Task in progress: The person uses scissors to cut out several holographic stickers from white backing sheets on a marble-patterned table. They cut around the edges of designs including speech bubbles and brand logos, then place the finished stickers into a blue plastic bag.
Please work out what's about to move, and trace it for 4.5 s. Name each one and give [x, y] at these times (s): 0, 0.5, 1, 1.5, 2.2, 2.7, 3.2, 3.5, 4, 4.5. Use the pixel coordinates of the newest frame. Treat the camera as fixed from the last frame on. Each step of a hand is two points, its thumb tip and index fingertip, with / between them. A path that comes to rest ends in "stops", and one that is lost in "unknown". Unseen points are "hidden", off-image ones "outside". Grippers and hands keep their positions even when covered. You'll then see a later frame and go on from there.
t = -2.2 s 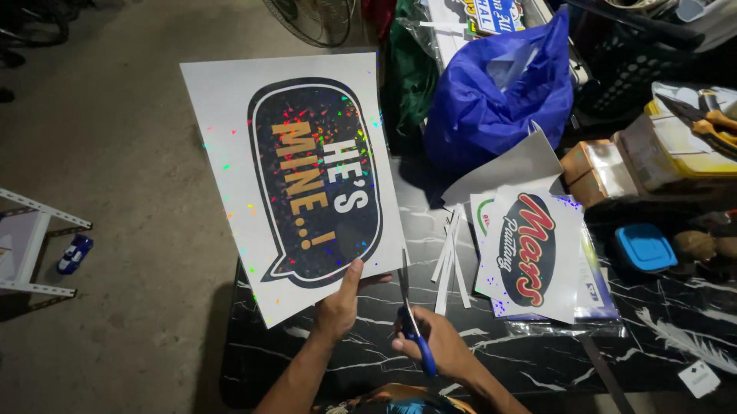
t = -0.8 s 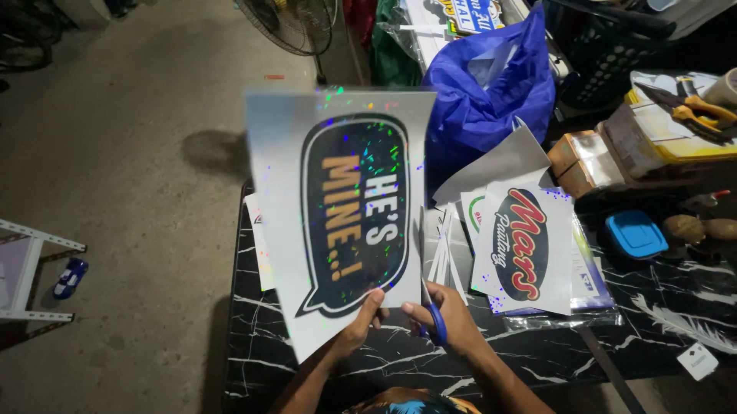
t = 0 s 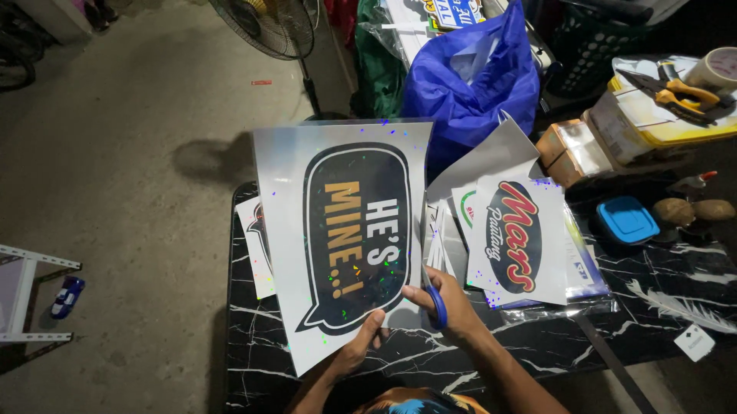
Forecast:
"HE'S MINE..!" speech bubble sticker sheet: [348, 238] [363, 253] [375, 264] [382, 274] [336, 284] [300, 279] [253, 255] [262, 255] [265, 257] [288, 274]
blue-handled scissors: [427, 279] [437, 270] [445, 264] [452, 260] [442, 252] [418, 273] [396, 319] [400, 308] [402, 303] [412, 292]
left hand: [381, 312]/[386, 319] [386, 329]/[389, 336] [387, 339]/[391, 350] [388, 350]/[389, 364] [302, 338]/[314, 324] [379, 330]/[376, 306] [337, 264]/[346, 252] [346, 268]/[350, 258] [355, 270]/[366, 277] [372, 285]/[377, 294]
right hand: [405, 290]/[397, 280] [414, 277]/[403, 266] [423, 265]/[414, 259] [431, 259]/[423, 256] [427, 263]/[427, 265] [395, 288]/[392, 279] [384, 356]/[390, 341] [386, 340]/[391, 328] [387, 334]/[396, 332] [392, 312]/[396, 312]

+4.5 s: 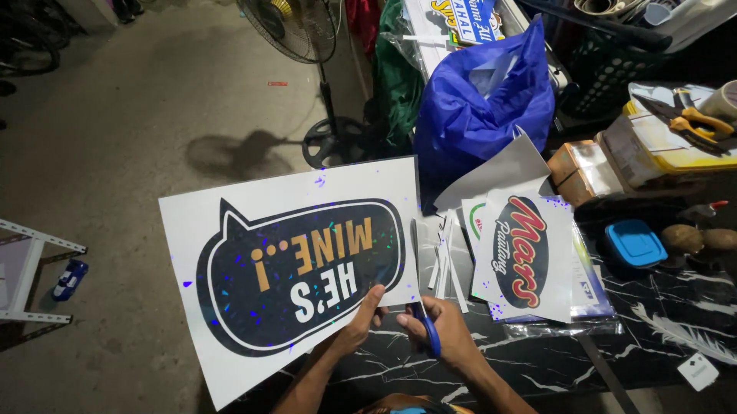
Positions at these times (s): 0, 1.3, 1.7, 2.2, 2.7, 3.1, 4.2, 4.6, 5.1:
"HE'S MINE..!" speech bubble sticker sheet: [299, 274] [337, 277] [336, 268] [348, 244] [298, 214] [305, 205] [331, 216] [345, 237] [354, 253]
blue-handled scissors: [420, 299] [443, 276] [453, 271] [441, 272] [407, 323] [405, 318] [420, 302] [427, 298] [432, 286]
left hand: [382, 290]/[386, 299] [393, 317]/[396, 327] [341, 327]/[350, 315] [355, 333]/[358, 316] [349, 278]/[356, 269] [353, 275]/[363, 269] [378, 284]/[383, 289] [383, 302]/[388, 307] [388, 317]/[391, 323]
right hand: [400, 318]/[404, 318] [422, 284]/[422, 289] [448, 275]/[428, 282] [418, 295]/[418, 285] [393, 357]/[399, 342] [391, 350]/[394, 340] [400, 320]/[409, 327] [405, 312]/[404, 311] [410, 301]/[405, 292]

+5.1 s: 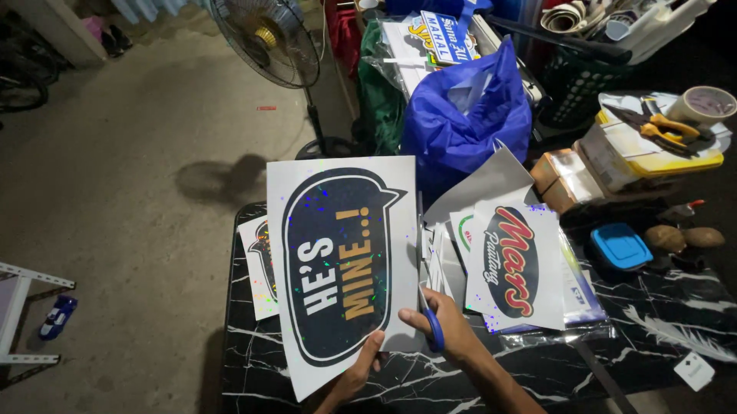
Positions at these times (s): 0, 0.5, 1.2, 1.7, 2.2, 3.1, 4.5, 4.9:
"HE'S MINE..!" speech bubble sticker sheet: [346, 268] [358, 277] [375, 288] [353, 274] [256, 257] [280, 269] stops
"Mars Pautang" sticker sheet: [512, 263] [512, 263] [512, 263] [512, 263] [512, 263] [512, 263] [525, 204] [515, 215]
blue-handled scissors: [423, 297] [433, 288] [446, 276] [446, 270] [440, 316] [532, 290] [622, 210] [607, 216]
left hand: [381, 330]/[384, 336] [387, 341]/[387, 344] [392, 354]/[395, 359] [374, 339]/[382, 349] [286, 295]/[288, 293] [308, 307]/[321, 317] [448, 333]/[450, 307] [481, 288]/[496, 267]
right hand: [401, 313]/[396, 304] [410, 299]/[403, 291] [426, 280]/[417, 275] [439, 275]/[429, 286] [428, 326]/[433, 339] [515, 297]/[542, 298] [584, 211]/[577, 199] [563, 221]/[562, 216]

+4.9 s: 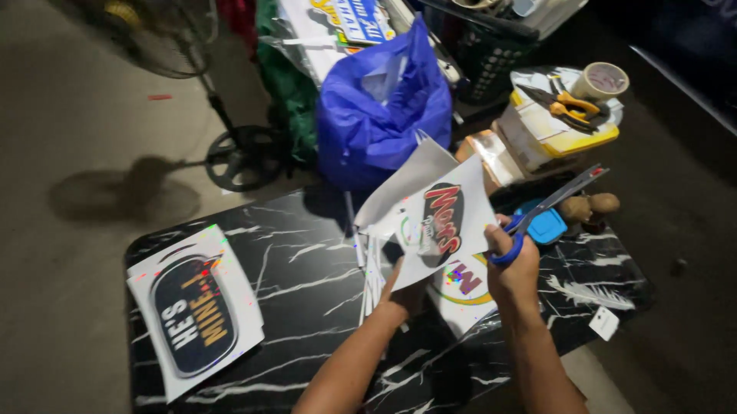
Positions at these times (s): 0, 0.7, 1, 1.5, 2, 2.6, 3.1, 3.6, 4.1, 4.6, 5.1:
"Mars Pautang" sticker sheet: [443, 223] [451, 218] [409, 248] [315, 296] [283, 281] [189, 280] [197, 281] [199, 272] [210, 269] [241, 274] [260, 282]
blue-handled scissors: [532, 216] [586, 211] [559, 225] [447, 268] [391, 302] [357, 403] [355, 404] [356, 401] [358, 397] [359, 379] [358, 361]
left hand: [421, 290]/[432, 266] [394, 261]/[414, 246] [327, 281]/[373, 272] [275, 354]/[287, 325] [328, 407]/[323, 371] [243, 387]/[265, 366] [255, 393]/[271, 365] [257, 391]/[278, 365] [270, 380]/[286, 372] [286, 385]/[303, 383] [294, 388]/[307, 383]
right hand: [492, 226]/[490, 218] [548, 232]/[534, 210] [517, 284]/[525, 259] [426, 304]/[425, 287] [364, 331]/[363, 312] outside outside outside outside [337, 413]/[349, 410] [336, 388]/[336, 383]

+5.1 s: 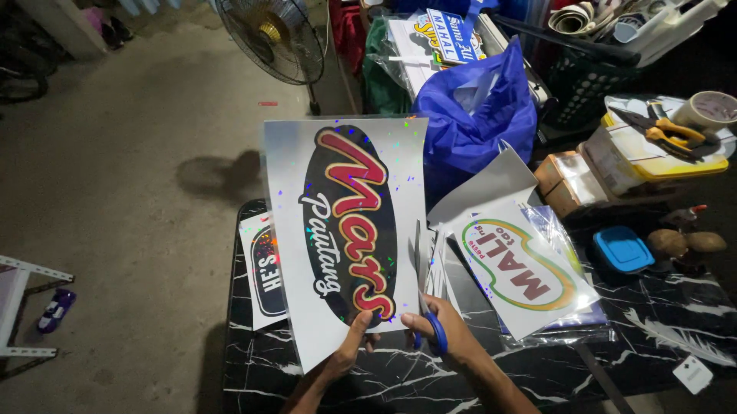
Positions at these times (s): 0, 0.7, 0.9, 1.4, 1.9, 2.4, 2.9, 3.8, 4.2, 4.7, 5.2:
"Mars Pautang" sticker sheet: [349, 231] [378, 248] [390, 259] [396, 272] [394, 291] [349, 310] [299, 298] [247, 275] [245, 275] [265, 288] [279, 297]
blue-handled scissors: [424, 300] [443, 289] [454, 282] [455, 279] [451, 279] [450, 265] [420, 284] [400, 330] [401, 327] [410, 313] [419, 311]
left hand: [367, 313]/[376, 316] [388, 324]/[396, 336] [391, 334]/[400, 346] [395, 341]/[398, 358] [389, 350]/[393, 370] [306, 357]/[315, 349] [381, 336]/[386, 318] [360, 279]/[364, 279] [362, 279]/[368, 285] [375, 292]/[380, 304] [386, 301]/[394, 301]
right hand: [404, 315]/[402, 317] [419, 297]/[412, 295] [433, 286]/[429, 291] [436, 276]/[430, 280] [434, 272]/[429, 282] [434, 281]/[436, 276] [397, 301]/[402, 301] [386, 358]/[390, 350] [387, 349]/[395, 354] [391, 340]/[397, 336] [396, 326]/[397, 325]

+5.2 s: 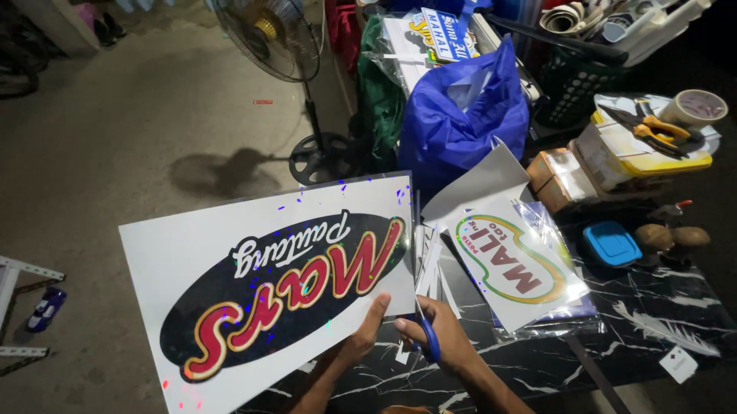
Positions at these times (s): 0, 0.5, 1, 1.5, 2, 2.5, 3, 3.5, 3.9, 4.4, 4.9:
"Mars Pautang" sticker sheet: [280, 293] [303, 291] [326, 279] [351, 265] [320, 266] [335, 271] [314, 265] [341, 270] [365, 232] [309, 203] [304, 198]
blue-handled scissors: [419, 307] [432, 302] [448, 298] [438, 295] [428, 298] [433, 284] [436, 276] [448, 268] [452, 262] [412, 321] [404, 321]
left hand: [386, 297]/[394, 297] [397, 311]/[403, 305] [407, 318]/[411, 336] [403, 317]/[410, 326] [372, 318]/[373, 335] [384, 327]/[384, 342] [368, 318]/[369, 337] [349, 333]/[358, 327] [348, 326]/[349, 304] [356, 282]/[359, 280] [358, 279]/[359, 279]
right hand: [396, 322]/[398, 321] [408, 310]/[402, 305] [425, 300]/[419, 299] [423, 292]/[421, 302] [421, 303]/[416, 315] [422, 286]/[423, 298] [436, 282]/[422, 298] [435, 283]/[426, 282] [427, 291]/[431, 281] [398, 355]/[401, 341] [390, 350]/[393, 342]

